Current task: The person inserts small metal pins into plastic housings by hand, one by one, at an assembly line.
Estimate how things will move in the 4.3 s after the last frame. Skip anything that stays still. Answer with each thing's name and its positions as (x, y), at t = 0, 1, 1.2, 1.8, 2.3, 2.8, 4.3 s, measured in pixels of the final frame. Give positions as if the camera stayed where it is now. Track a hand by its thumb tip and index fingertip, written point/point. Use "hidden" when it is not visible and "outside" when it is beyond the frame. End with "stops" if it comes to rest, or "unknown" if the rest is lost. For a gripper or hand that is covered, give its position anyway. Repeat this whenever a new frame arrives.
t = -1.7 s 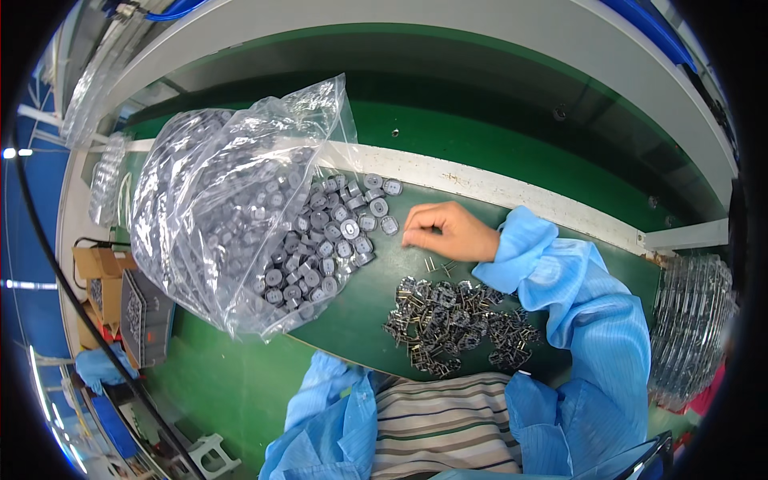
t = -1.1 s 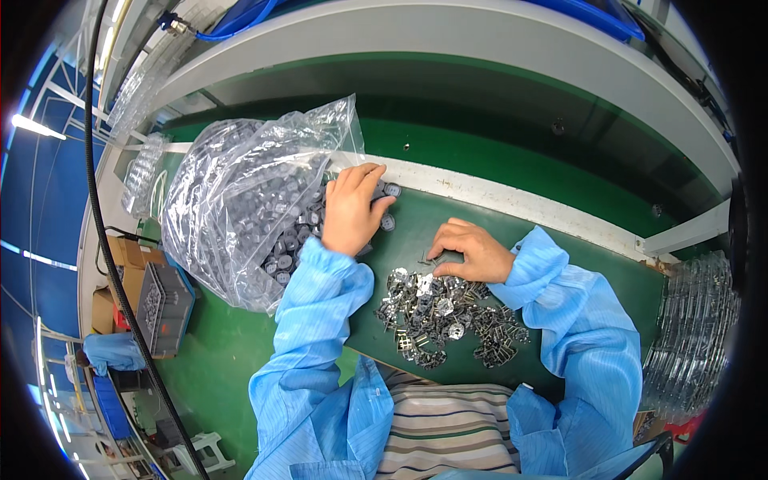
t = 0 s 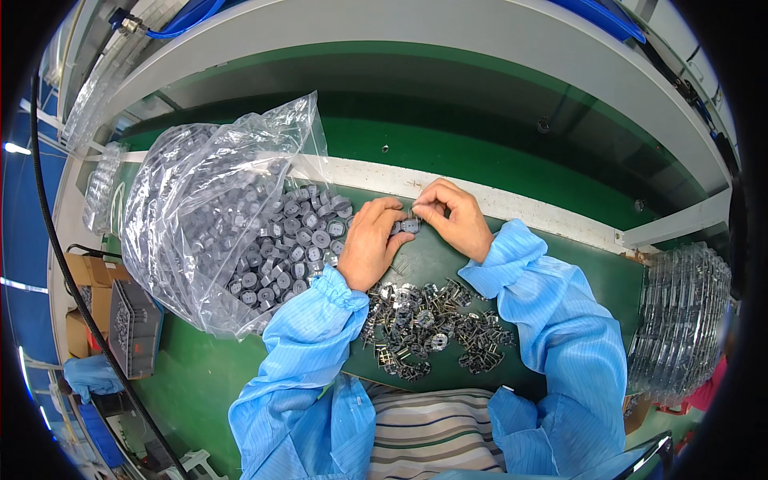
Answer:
metal pin insert: (414, 214) (411, 225) (419, 217) (490, 157) stops
round gray plastic housing: (410, 226) (411, 230) (421, 221) (492, 161) stops
metal pin insert: (397, 269) (397, 269) (397, 269) (394, 272) (414, 237) (402, 239) (520, 172)
round gray plastic housing: (396, 228) (394, 229) (392, 230) (394, 235) (396, 239) (399, 243) (520, 176)
left hand: (409, 235)/(404, 212) (402, 238)/(402, 219) (399, 238)/(403, 220) (397, 224)/(398, 211) (397, 243)/(410, 224) (413, 253)/(403, 227) (397, 232)/(403, 220)
right hand: (420, 207)/(424, 204) (418, 239)/(412, 213) (432, 225)/(425, 199) (403, 280)/(403, 265) (427, 236)/(431, 228) (414, 236)/(419, 229) (467, 293)/(455, 268)

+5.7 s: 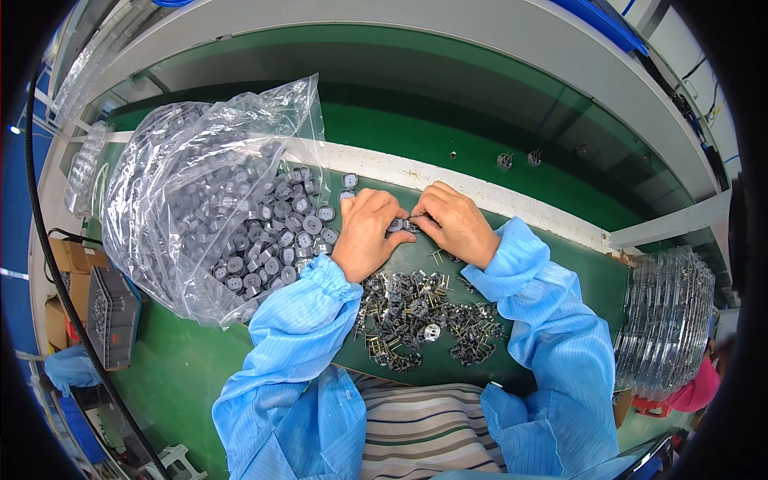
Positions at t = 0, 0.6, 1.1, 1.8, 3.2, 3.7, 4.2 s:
metal pin insert: (410, 224) (428, 216) (492, 159) (492, 159) hidden (518, 169) (523, 171)
round gray plastic housing: (395, 224) (425, 219) (492, 162) (492, 162) hidden (517, 173) (521, 175)
metal pin insert: hidden (436, 257) (436, 257) (441, 223) (520, 165) stops
round gray plastic housing: hidden (416, 226) (402, 227) (410, 230) (519, 168) stops
left hand: (410, 239)/(403, 216) (411, 232)/(410, 217) (400, 220)/(398, 217) (405, 245)/(401, 220) (389, 232)/(399, 221) stops
right hand: (417, 221)/(424, 214) (428, 228)/(423, 211) (452, 215)/(453, 191) (439, 233)/(437, 221) (478, 164)/(483, 143) (512, 178)/(521, 167) (512, 178)/(521, 169)

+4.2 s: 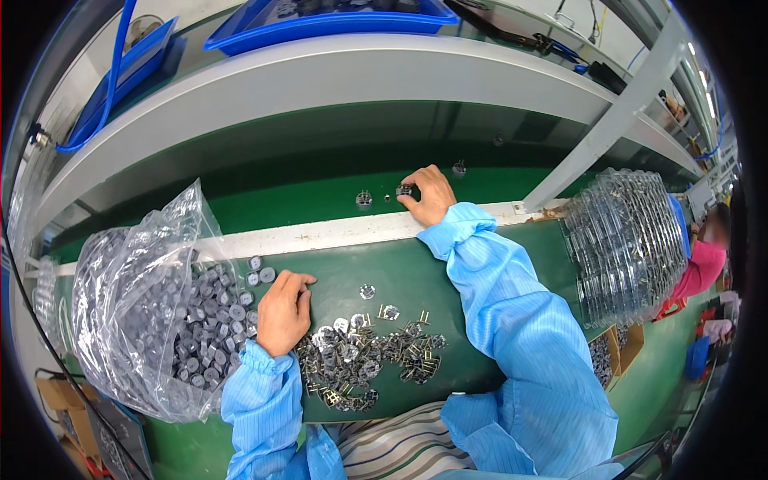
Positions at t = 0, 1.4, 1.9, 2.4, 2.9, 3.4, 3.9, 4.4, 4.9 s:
metal pin insert: (404, 190) (279, 302) (278, 297) (256, 307) (342, 192) (332, 185) stops
round gray plastic housing: (404, 193) (279, 305) (278, 299) (256, 309) (342, 196) (332, 189) stops
metal pin insert: (367, 292) (367, 292) (367, 292) (367, 292) (367, 292) (355, 284) (318, 258) (283, 272) (270, 265)
round gray plastic housing: hidden (268, 275) (268, 275) (268, 275) (270, 273) (307, 260) (306, 266) (282, 275) (270, 268)
left hand: (307, 292)/(312, 280) (327, 296)/(328, 276) (328, 297)/(324, 271) (320, 293)/(310, 261) (274, 279)/(257, 251) (322, 272)/(304, 244) (319, 275)/(315, 248) (307, 277)/(303, 250) (306, 280)/(303, 260)
right hand: (403, 197)/(408, 185) (333, 287)/(339, 280) (334, 285)/(332, 274) (327, 297)/(318, 277) (362, 189)/(360, 172) (360, 279)/(356, 273) (327, 245)/(328, 243) (310, 257)/(311, 250) (314, 266)/(317, 256)

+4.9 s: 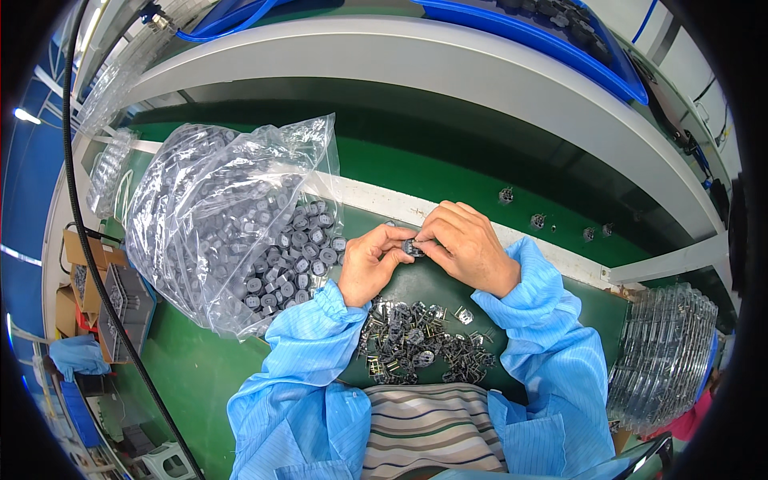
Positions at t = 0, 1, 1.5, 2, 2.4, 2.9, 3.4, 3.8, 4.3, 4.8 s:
metal pin insert: (413, 246) (472, 185) (485, 194) stops
round gray plastic housing: (410, 248) (471, 187) (485, 197) stops
metal pin insert: hidden hidden (436, 310) (423, 248) (429, 250) (413, 248) (399, 259) (413, 239) (415, 243) (411, 247)
round gray plastic housing: hidden (401, 241) (400, 232) (394, 224) (402, 231) (395, 240) (393, 259) (411, 248) stops
round gray plastic housing: hidden (392, 229) (386, 234) (380, 233) (387, 235) (390, 242) (393, 248) (395, 253) (398, 242) (395, 244)
left hand: (404, 252)/(410, 234) (400, 248)/(398, 216) (401, 241)/(396, 225) (401, 235)/(396, 213) (406, 241)/(402, 219) (414, 250)/(410, 225) (399, 233)/(414, 225) (415, 255)/(416, 223) (416, 252)/(421, 229) (410, 255)/(415, 236)
right hand: (423, 246)/(432, 240) (479, 183)/(481, 179) (457, 327)/(441, 305) (429, 242)/(434, 233) (435, 249)/(423, 241) (416, 240)/(420, 236) (410, 255)/(410, 249) (428, 229)/(432, 224) (428, 238)/(433, 234) (422, 244)/(428, 240)

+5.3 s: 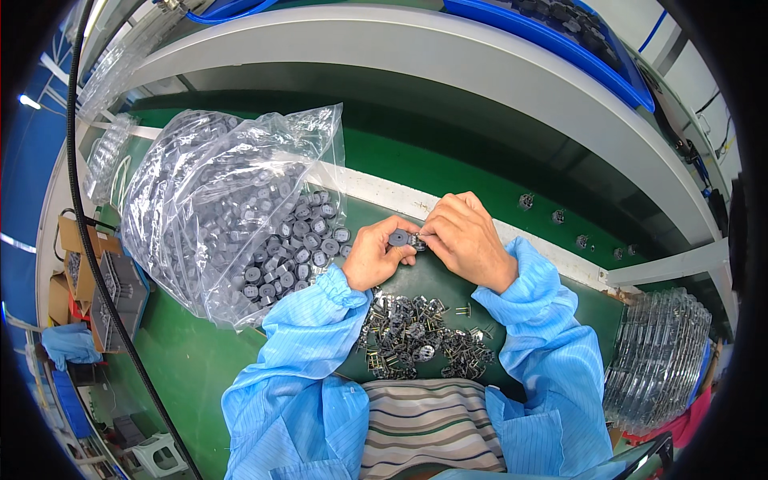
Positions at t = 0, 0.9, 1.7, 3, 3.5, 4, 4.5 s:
metal pin insert: (418, 241) (417, 236) (524, 198) stops
round gray plastic housing: (414, 242) (415, 240) (522, 201) stops
round gray plastic housing: (398, 239) (401, 239) (392, 218) (404, 228) (410, 240) (411, 242) hidden
metal pin insert: hidden (462, 311) (462, 311) (430, 249) (413, 239) (414, 240) hidden
left hand: (410, 248)/(416, 233) (407, 241)/(415, 225) (402, 231)/(401, 198) (415, 237)/(405, 219) (421, 250)/(415, 228) (423, 251)/(412, 231) (302, 185)/(264, 172)
right hand: (426, 238)/(433, 235) (423, 237)/(430, 224) (468, 293)/(455, 274) (430, 251)/(427, 237) (424, 236)/(428, 230) (422, 239)/(425, 226) (491, 171)/(490, 163)

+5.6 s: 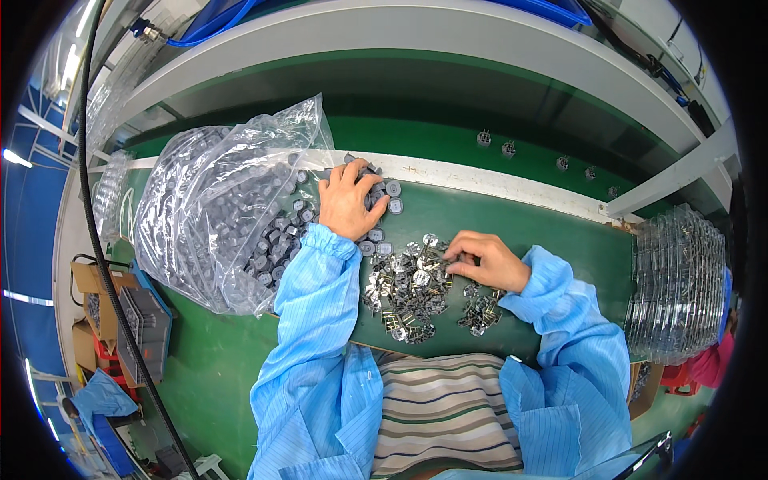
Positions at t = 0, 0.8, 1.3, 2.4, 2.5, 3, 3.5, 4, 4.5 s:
metal pin insert: hidden (443, 251) (474, 209) (434, 208) (436, 207) (443, 202) (506, 150) stops
round gray plastic housing: hidden hidden (431, 187) (430, 207) (432, 207) (444, 206) (506, 152) stops
round gray plastic housing: hidden hidden hidden (409, 214) (410, 214) (402, 204) (396, 194) (421, 213) (421, 206)
left hand: (383, 200)/(378, 181) (425, 191)/(431, 175) (431, 196)/(434, 178) (428, 227)/(427, 202) (429, 227)/(427, 203) (429, 223)/(427, 207) (404, 205)/(400, 176) (435, 224)/(425, 189) (426, 208)/(433, 191)
right hand: (450, 272)/(449, 259) (448, 259)/(444, 251) (482, 203)/(483, 200) (440, 213)/(447, 205) (441, 215)/(447, 207) (437, 206)/(442, 194) (469, 189)/(462, 176) (444, 216)/(436, 200) (441, 210)/(439, 196)

